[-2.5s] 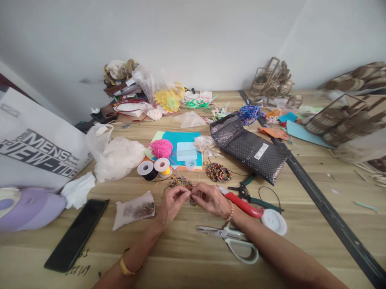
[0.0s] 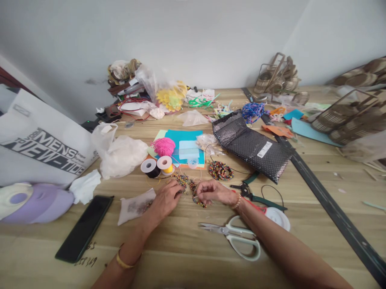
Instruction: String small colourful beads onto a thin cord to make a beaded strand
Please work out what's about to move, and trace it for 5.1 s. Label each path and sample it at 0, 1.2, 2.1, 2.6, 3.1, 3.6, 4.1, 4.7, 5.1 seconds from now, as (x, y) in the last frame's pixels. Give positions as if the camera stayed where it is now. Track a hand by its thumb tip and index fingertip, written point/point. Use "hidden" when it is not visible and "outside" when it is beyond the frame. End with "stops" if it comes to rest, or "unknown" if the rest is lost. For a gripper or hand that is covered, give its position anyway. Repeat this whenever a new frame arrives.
left hand: (180, 193)/(185, 194) (181, 193)/(184, 196) (189, 190)/(188, 190) (190, 190)/(189, 190) (191, 191)/(191, 191) stops
right hand: (198, 198)/(200, 199) (200, 187)/(202, 189) (195, 193)/(197, 196) (196, 195)/(196, 197) (195, 194)/(196, 197) (194, 196)/(195, 198) (194, 196)/(195, 198) (193, 199)/(193, 194) (194, 197)/(196, 196)

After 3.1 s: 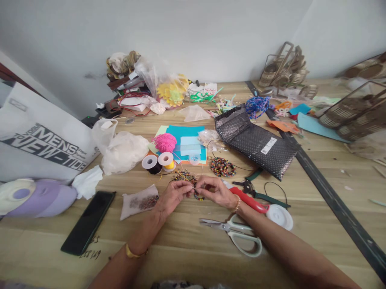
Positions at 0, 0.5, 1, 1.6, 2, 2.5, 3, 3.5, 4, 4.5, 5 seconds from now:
multicoloured beaded strand on thin cord: (198, 194) (198, 194) (198, 195) (198, 195) (199, 196) (199, 193) (202, 192) (203, 190) (203, 188) (201, 192) (199, 195)
left hand: (193, 188)/(192, 187) (195, 190)/(194, 189) (194, 189)/(192, 192) (195, 188)/(192, 191) (196, 189)/(194, 193) (194, 189)/(198, 189) (198, 184)/(202, 184) (202, 180)/(202, 182) (203, 176)/(202, 179) (207, 182)/(205, 187) (204, 184)/(201, 187)
right hand: (197, 191)/(198, 193) (196, 192)/(197, 194) (195, 193)/(196, 195) (194, 196)/(194, 190) (196, 193)/(197, 193) (205, 173)/(207, 176) stops

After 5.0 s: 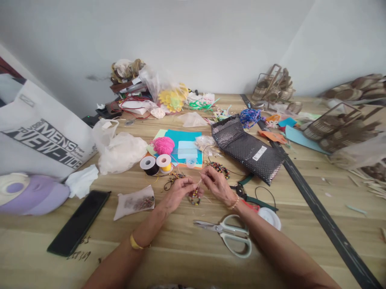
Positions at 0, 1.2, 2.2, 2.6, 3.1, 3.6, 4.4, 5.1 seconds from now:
multicoloured beaded strand on thin cord: (194, 196) (190, 197) (188, 197) (193, 190) (195, 186) (196, 186) (193, 193) (189, 200)
right hand: (202, 176)/(203, 180) (201, 174)/(204, 179) (197, 185)/(195, 190) (201, 177)/(203, 181) (206, 171)/(208, 174) (207, 171)/(206, 174) (199, 184)/(199, 187) (195, 185)/(196, 188)

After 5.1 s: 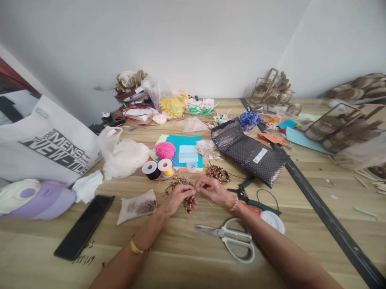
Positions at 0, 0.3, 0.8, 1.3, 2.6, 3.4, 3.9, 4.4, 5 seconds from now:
multicoloured beaded strand on thin cord: (189, 203) (189, 202) (188, 198) (189, 195) stops
right hand: (196, 188)/(197, 191) (196, 188)/(196, 191) (208, 174)/(208, 168) (197, 182)/(197, 188) (197, 190)/(196, 194) (198, 184)/(201, 189) (195, 191)/(194, 196) (197, 184)/(200, 189) (194, 188)/(198, 193)

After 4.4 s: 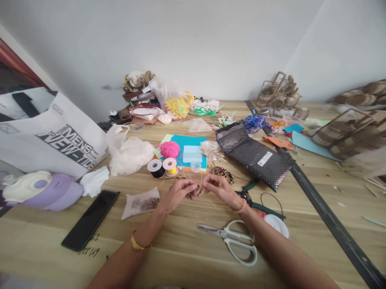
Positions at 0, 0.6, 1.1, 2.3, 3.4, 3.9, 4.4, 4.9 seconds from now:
left hand: (199, 187)/(197, 193) (199, 190)/(197, 195) (201, 189)/(199, 190) (206, 191)/(203, 193) (194, 179)/(193, 181) (193, 178)/(190, 180) (195, 179)/(193, 181) (198, 181)/(195, 183)
right hand: (202, 184)/(204, 189) (198, 187)/(201, 192) (199, 185)/(201, 191) (202, 182)/(204, 187) (197, 193)/(199, 192) (203, 185)/(205, 192) (201, 191)/(199, 199) (202, 186)/(200, 195)

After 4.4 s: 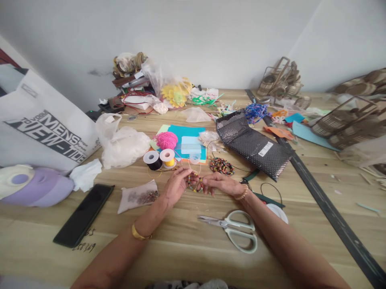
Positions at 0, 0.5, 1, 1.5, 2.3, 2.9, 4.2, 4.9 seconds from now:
left hand: (195, 171)/(192, 172) (198, 172)/(194, 175) (202, 179)/(201, 183) (203, 180)/(201, 183) (200, 177)/(197, 180) (200, 179)/(199, 182) (195, 174)/(194, 173) (199, 178)/(200, 179)
right hand: (202, 182)/(198, 191) (202, 178)/(200, 187) (200, 182)/(200, 184) (200, 181)/(204, 185) (207, 186)/(205, 189) (208, 198)/(210, 203) (201, 180)/(201, 179) (199, 180)/(201, 183)

